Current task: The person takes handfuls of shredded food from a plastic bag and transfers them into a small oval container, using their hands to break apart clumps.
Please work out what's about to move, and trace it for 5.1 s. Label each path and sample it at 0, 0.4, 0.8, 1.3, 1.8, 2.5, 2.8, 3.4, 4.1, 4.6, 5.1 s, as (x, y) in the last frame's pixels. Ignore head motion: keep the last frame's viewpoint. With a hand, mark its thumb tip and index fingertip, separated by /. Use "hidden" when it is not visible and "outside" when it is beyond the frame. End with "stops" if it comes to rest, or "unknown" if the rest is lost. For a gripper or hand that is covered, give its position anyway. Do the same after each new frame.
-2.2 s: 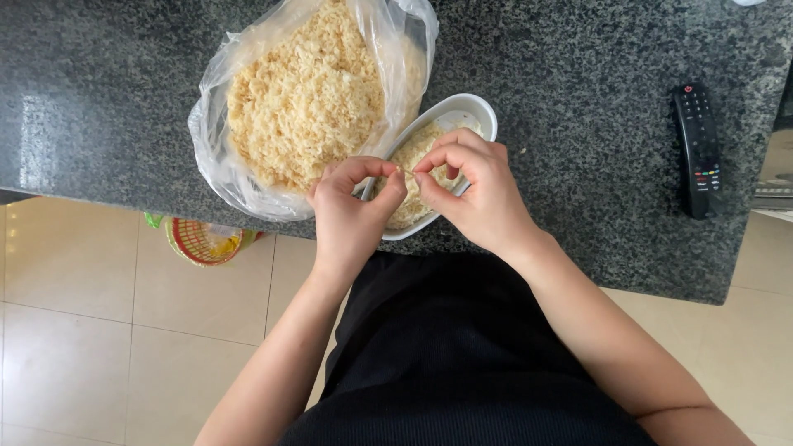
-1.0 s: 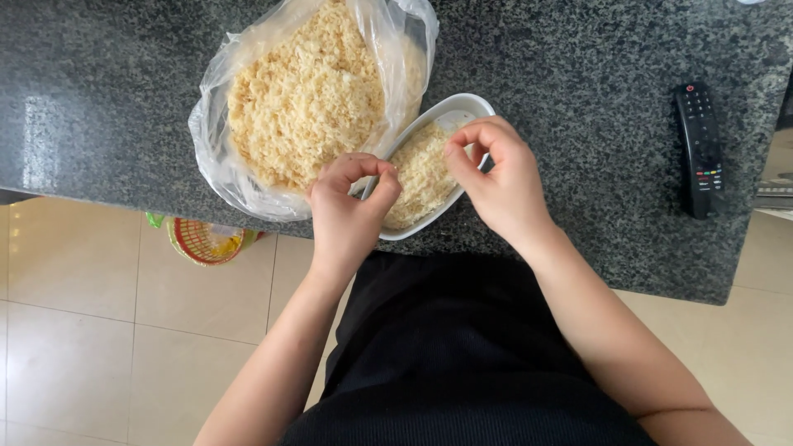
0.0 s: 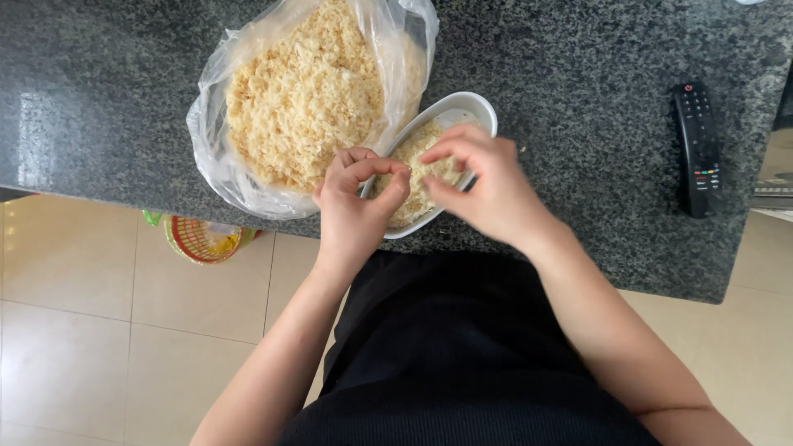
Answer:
clump of pale shredded food: hidden hidden hidden hidden hidden hidden hidden hidden (286, 141) (307, 140) (365, 144)
left hand: (405, 179)/(400, 174) (413, 183)/(404, 177) (417, 190)/(409, 182) (426, 186)/(415, 183) (395, 180)/(389, 179) (359, 192)/(358, 182) (270, 187)/(268, 184) (274, 177)/(259, 169) (260, 141)/(273, 139) (294, 157)/(295, 134) (258, 147)/(267, 126)
right hand: (425, 183)/(424, 167) (420, 194)/(423, 173) (432, 190)/(435, 179) (430, 194)/(437, 184) (469, 149)/(475, 148) (479, 182)/(480, 176) (469, 172)/(471, 164) (462, 154)/(469, 145) (421, 158)/(419, 150) (319, 160)/(322, 138) (360, 150)/(360, 140)

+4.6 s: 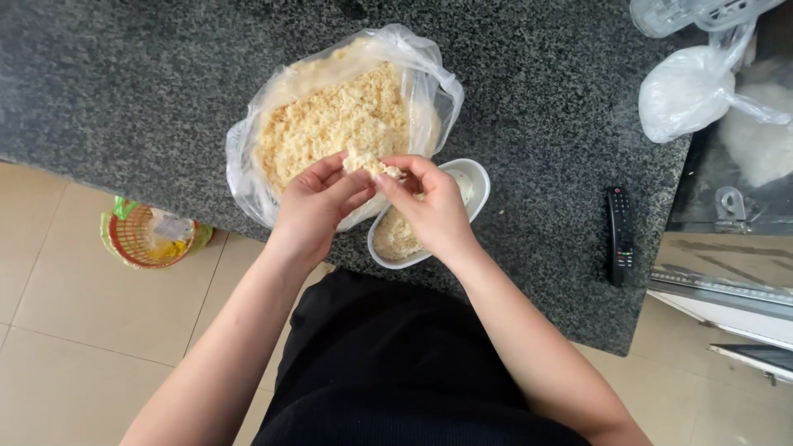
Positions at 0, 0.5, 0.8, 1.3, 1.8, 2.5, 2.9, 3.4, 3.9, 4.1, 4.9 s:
clump of pale shredded food: (369, 164) (416, 178) (451, 185) (453, 193) (441, 196) (442, 196) (442, 197) (433, 192) (440, 198) stops
left hand: (356, 175)/(353, 157) (321, 159)/(323, 145) (349, 171)/(361, 169) (436, 192)/(447, 186) (440, 204)/(446, 183) (440, 205)/(442, 181) (440, 208)/(442, 182) (437, 206)/(440, 181) (439, 209)/(440, 182) (439, 211)/(441, 183) (440, 213)/(438, 173)
right hand: (380, 181)/(381, 165) (415, 181)/(409, 174) (448, 192)/(445, 183) (458, 210)/(469, 181) (484, 197)/(483, 195) (453, 210)/(456, 208) (454, 210)/(456, 204) (487, 194)/(484, 193) (480, 196)/(476, 199) (451, 211)/(451, 211) (458, 212)/(460, 207)

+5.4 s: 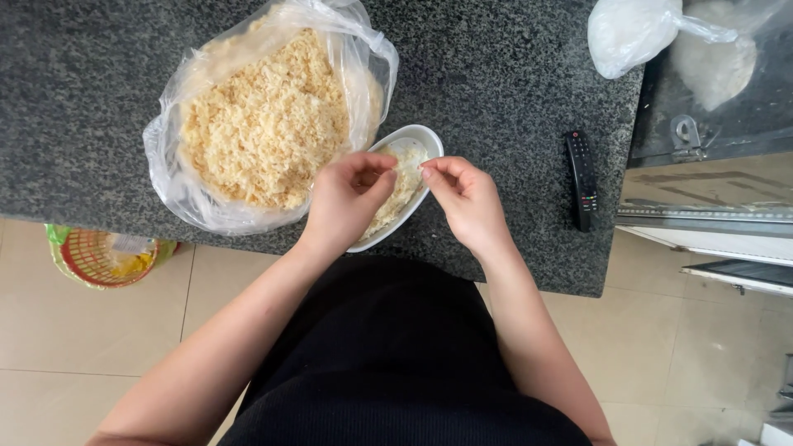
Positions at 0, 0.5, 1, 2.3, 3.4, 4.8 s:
clump of pale shredded food: hidden hidden hidden (261, 119) (387, 181) (392, 182)
left hand: (393, 178)/(391, 165) (384, 185)/(395, 161) (351, 178)/(358, 149) (272, 114)/(265, 112) (386, 193)/(385, 169) (382, 189)/(377, 158)
right hand: (426, 173)/(420, 172) (430, 167)/(430, 165) (427, 167)/(428, 164) (428, 166)/(435, 147) (405, 184)/(407, 183) (399, 193)/(403, 186)

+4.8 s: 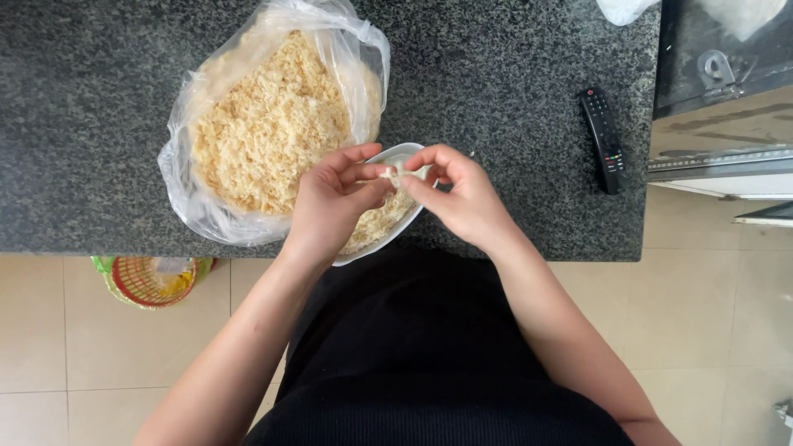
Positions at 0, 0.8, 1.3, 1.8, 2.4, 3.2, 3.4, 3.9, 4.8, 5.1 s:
clump of pale shredded food: hidden hidden hidden (236, 157) (257, 150) (391, 174) (392, 175) (394, 176) (404, 178) (399, 180)
left hand: (384, 183)/(377, 150) (383, 186)/(382, 143) (270, 185)/(255, 161) (239, 174)/(233, 140) (238, 154)/(242, 144) (372, 179)/(383, 169) (372, 175)/(380, 169) (377, 176)/(385, 170) (389, 187)/(391, 162) (393, 191)/(394, 163)
right hand: (404, 184)/(408, 175) (424, 169)/(425, 161) (423, 174)/(421, 169) (417, 182)/(415, 176) (407, 179)/(406, 173) (404, 178)/(401, 167) (423, 167)/(421, 166) (419, 173)/(420, 171) (418, 182)/(419, 179) (408, 189)/(410, 184)

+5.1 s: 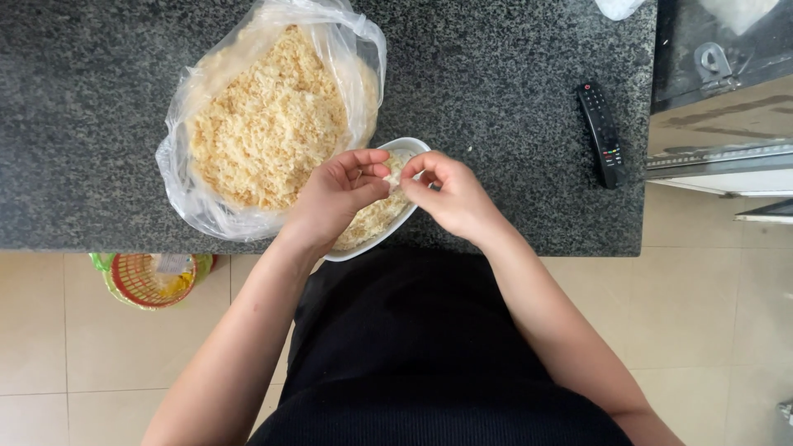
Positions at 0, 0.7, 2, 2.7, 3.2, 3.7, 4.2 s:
clump of pale shredded food: hidden hidden hidden (247, 170) (254, 158) (278, 157) (376, 175)
left hand: (387, 188)/(388, 160) (384, 187)/(389, 149) (209, 189)/(199, 171) (243, 177)/(236, 170) (259, 166)/(251, 151) (261, 154)/(267, 144) (368, 174)/(375, 156)
right hand: (403, 186)/(405, 181) (405, 184)/(407, 173) (395, 204)/(391, 190) (401, 184)/(402, 174) (399, 182)/(401, 172) (393, 182)/(393, 170) (419, 167)/(420, 164)

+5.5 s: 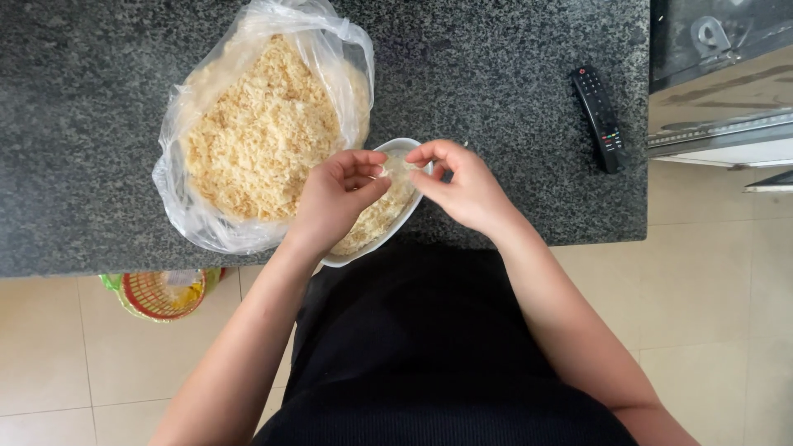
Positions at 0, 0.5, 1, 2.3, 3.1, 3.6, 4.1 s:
clump of pale shredded food: hidden hidden hidden hidden (283, 141) (368, 176) (373, 174)
left hand: (387, 182)/(382, 164) (382, 173)/(381, 155) (356, 183)/(351, 163) (317, 154)/(278, 108) (270, 143)/(277, 142) (367, 188)/(374, 174) (383, 195)/(385, 175)

